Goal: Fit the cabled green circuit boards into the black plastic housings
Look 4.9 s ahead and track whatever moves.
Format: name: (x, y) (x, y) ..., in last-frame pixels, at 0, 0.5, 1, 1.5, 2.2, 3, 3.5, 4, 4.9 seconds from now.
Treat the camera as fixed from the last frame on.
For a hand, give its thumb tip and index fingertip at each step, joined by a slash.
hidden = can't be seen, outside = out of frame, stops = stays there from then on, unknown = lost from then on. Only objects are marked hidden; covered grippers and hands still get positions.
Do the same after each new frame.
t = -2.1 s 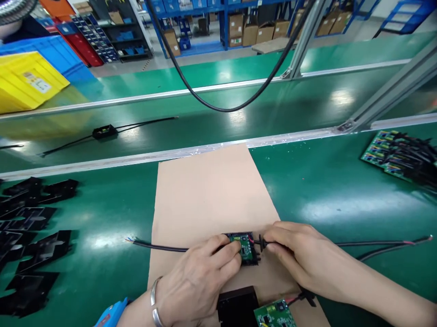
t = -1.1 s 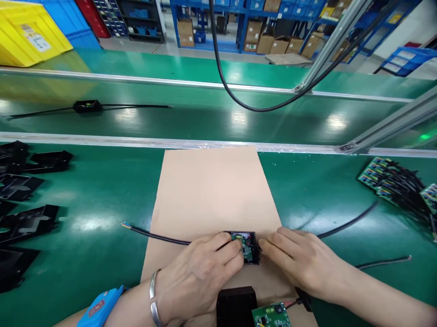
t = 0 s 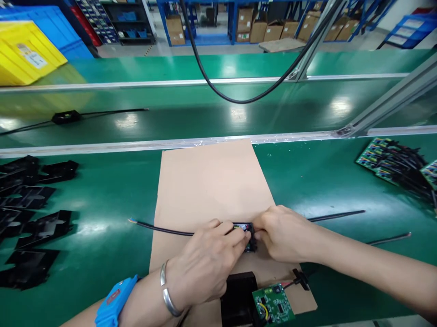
green circuit board with cables: (242, 233) (243, 229) hidden (228, 245) (287, 246) (163, 79) stops
black plastic housing: (243, 236) (244, 232) hidden (227, 248) (288, 248) (163, 82) stops
green circuit board with cables: (272, 305) (272, 305) (272, 305) (272, 305) (272, 305) hidden hidden hidden (244, 244)
black plastic housing: (238, 298) (238, 298) (238, 298) (238, 298) (238, 298) (238, 298) (238, 298) (222, 264) (271, 269)
black plastic housing: (45, 228) (45, 228) (45, 228) (45, 228) (45, 228) (45, 228) (49, 235) (175, 186) (190, 192)
black plastic housing: (27, 268) (27, 268) (27, 268) (27, 268) (27, 268) (27, 268) (41, 268) (175, 203) (189, 218)
left hand: (227, 262)/(250, 238) (234, 262)/(250, 241) (206, 236)/(222, 222) (215, 236)/(219, 238) (208, 238)/(213, 237) (163, 206)/(166, 195) (56, 262)/(44, 241) (179, 208)/(174, 201) (249, 250)/(240, 264)
right hand: (263, 233)/(265, 240) (264, 236)/(261, 247) (266, 230)/(254, 230) (222, 259)/(229, 252) (306, 221)/(301, 218) unknown

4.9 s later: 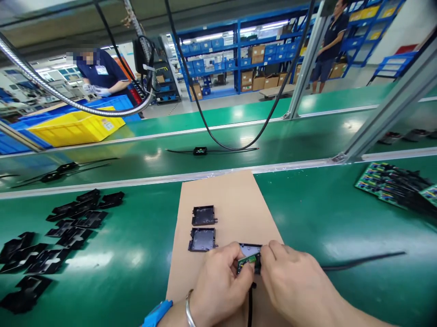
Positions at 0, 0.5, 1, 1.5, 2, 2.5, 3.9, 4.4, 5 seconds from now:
green circuit board with cables: (249, 263) (254, 255) (251, 258) (248, 261) (247, 260) (249, 259) (254, 263) (253, 264) (254, 261)
black plastic housing: (250, 252) (250, 252) (247, 253) (245, 248) (247, 249) (251, 251) (254, 260) stops
left hand: (249, 264)/(241, 275) (251, 272)/(250, 263) (229, 258)/(237, 257) (235, 274)/(242, 243) (232, 265)/(240, 256) (232, 264)/(236, 261) (240, 280)/(259, 272) (236, 283)/(254, 277) (249, 289)/(261, 271)
right hand: (271, 265)/(265, 267) (271, 252)/(267, 259) (258, 248)/(259, 257) (256, 261)/(252, 261) (256, 261)/(253, 264) (252, 258)/(252, 262) (287, 262)/(276, 260) (285, 270)/(274, 278) (277, 271)/(274, 276)

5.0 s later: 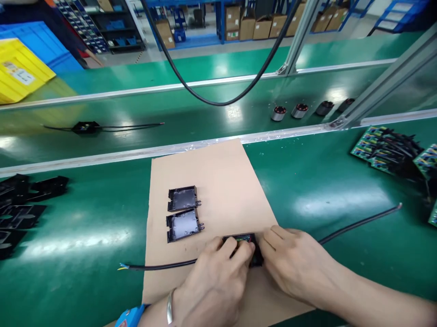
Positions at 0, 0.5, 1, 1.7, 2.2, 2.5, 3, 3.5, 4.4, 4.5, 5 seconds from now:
green circuit board with cables: (244, 247) (246, 249) (243, 250) (208, 78) stops
black plastic housing: (246, 250) (248, 253) (244, 253) (208, 80) stops
black plastic housing: (183, 198) (183, 198) (183, 198) (183, 198) (197, 207) (208, 213) (224, 223) stops
green circuit board with cables: hidden hidden hidden hidden hidden outside (347, 174) (355, 144) (270, 215) (267, 217) (258, 218)
green circuit board with cables: hidden hidden hidden hidden hidden hidden hidden hidden (262, 271) (260, 268) (254, 260)
green circuit board with cables: hidden hidden hidden hidden hidden hidden hidden hidden outside (270, 318) (257, 293)
left hand: (240, 277)/(252, 254) (245, 278)/(257, 247) (178, 271)/(187, 261) (166, 161)/(170, 150) unknown
right hand: (269, 253)/(265, 257) (270, 247)/(259, 252) (310, 245)/(302, 239) (210, 147)/(206, 144) (401, 169)/(393, 158) outside unknown

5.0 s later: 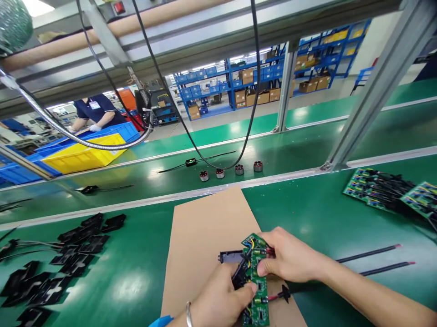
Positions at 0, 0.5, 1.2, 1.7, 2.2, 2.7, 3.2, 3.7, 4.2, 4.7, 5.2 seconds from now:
black plastic housing: (231, 259) (231, 259) (234, 267) (216, 240) (216, 240) (213, 234) (220, 234) (221, 233) (225, 234) (225, 237) (218, 238)
black plastic housing: hidden hidden (220, 298) (225, 273) stops
green circuit board with cables: (255, 245) (275, 262) (267, 242) (233, 232) (223, 225) (228, 245) (229, 246) (229, 245) (229, 246) (229, 247) (224, 248)
green circuit board with cables: (257, 266) (266, 272) (267, 264) stops
green circuit board with cables: (258, 290) (271, 294) (279, 287) stops
left hand: (261, 283)/(263, 274) (274, 289)/(268, 282) (217, 286)/(238, 252) (230, 232)/(228, 238) (226, 230)/(220, 235) (212, 250)/(217, 249) (215, 248)/(221, 247) (220, 240)/(219, 256) (218, 239)/(216, 253) (217, 243)/(216, 249) (213, 246)/(222, 249)
right hand: (262, 265)/(267, 261) (278, 272)/(274, 272) (269, 248)/(267, 250) (241, 230)/(237, 225) (233, 229)/(226, 229) (239, 249)/(230, 245) (244, 252)/(235, 254) (242, 244)/(236, 250) (237, 244)/(236, 249) (232, 244)/(231, 248) (228, 257)/(233, 258)

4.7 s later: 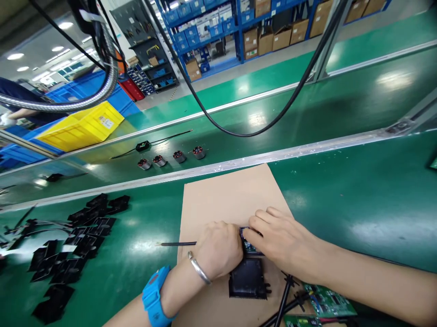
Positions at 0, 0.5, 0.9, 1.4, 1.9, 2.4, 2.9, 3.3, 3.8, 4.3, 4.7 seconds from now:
black plastic housing: (251, 243) (240, 240) (252, 238) (252, 234) (255, 237) (254, 235) (252, 235) (253, 235) (256, 236) (257, 235) (246, 241)
green circuit board with cables: (251, 241) (242, 239) (253, 237) (252, 235) (255, 238) (255, 235) (254, 235) (254, 234) (256, 235) (258, 234) (246, 240)
left hand: (234, 234)/(233, 239) (230, 239)/(240, 241) (235, 241)/(245, 241) (240, 248)/(249, 239) (248, 250)/(254, 245) (246, 253)/(263, 251) (242, 255)/(261, 253) (244, 256)/(269, 239) (250, 256)/(271, 237) (251, 255)/(273, 237) (233, 243)/(238, 230)
right hand: (255, 240)/(254, 243) (249, 251)/(256, 253) (287, 236)/(269, 226) (262, 235)/(257, 235) (263, 240)/(253, 235) (284, 233)/(281, 243) (275, 234)/(286, 248) (278, 233)/(285, 246) (280, 233)/(282, 236) (284, 230)/(282, 241) (266, 252)/(251, 243)

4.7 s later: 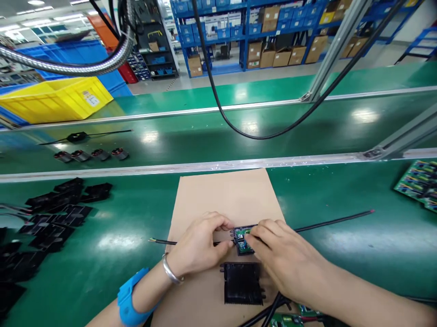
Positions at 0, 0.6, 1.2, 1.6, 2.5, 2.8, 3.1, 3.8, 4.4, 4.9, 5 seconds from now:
black plastic housing: (246, 241) (245, 243) (200, 149) stops
black plastic housing: (242, 282) (242, 282) (242, 282) (242, 282) (242, 282) (250, 265) (251, 263) (250, 260) stops
green circuit board with cables: (245, 240) (244, 241) (200, 148) stops
green circuit board with cables: (288, 264) (288, 264) (288, 264) (277, 235) (255, 241) (252, 258) (252, 260) (248, 259) (248, 257) stops
left hand: (227, 243)/(234, 230) (226, 244)/(229, 232) (224, 168)/(223, 157) (289, 251)/(286, 263) (231, 259)/(234, 265) (229, 275)/(237, 275) (230, 280)/(236, 273) (227, 262)/(237, 264) (227, 267)/(238, 255) (222, 264)/(236, 250) (232, 263)/(241, 253)
right hand: (261, 253)/(246, 244) (258, 257)/(243, 238) (292, 166)/(288, 162) (303, 239)/(306, 245) (268, 256)/(261, 251) (267, 276)/(250, 266) (266, 264)/(258, 271) (262, 264)/(261, 273) (266, 266)/(248, 262) (266, 263)/(247, 259) (270, 263)/(250, 256)

